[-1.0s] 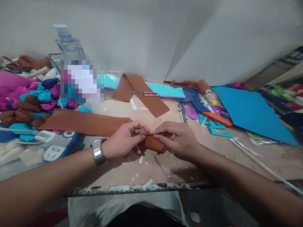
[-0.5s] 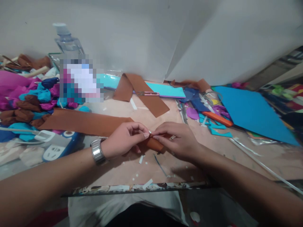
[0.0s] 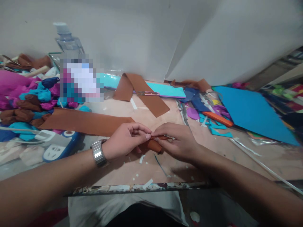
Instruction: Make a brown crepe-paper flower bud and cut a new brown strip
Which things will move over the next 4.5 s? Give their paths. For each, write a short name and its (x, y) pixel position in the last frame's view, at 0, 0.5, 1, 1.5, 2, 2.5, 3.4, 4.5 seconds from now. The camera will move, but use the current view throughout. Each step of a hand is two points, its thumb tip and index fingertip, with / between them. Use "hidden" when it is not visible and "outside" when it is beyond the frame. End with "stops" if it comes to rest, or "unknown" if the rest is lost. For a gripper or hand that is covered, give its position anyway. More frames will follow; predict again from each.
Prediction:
right hand: (157, 137)/(152, 137) (156, 137)/(152, 137) (157, 137)/(153, 138) (160, 134)/(156, 135) (162, 131)/(159, 131) (160, 133)/(158, 133) (155, 135)/(154, 135) (155, 135)/(154, 135)

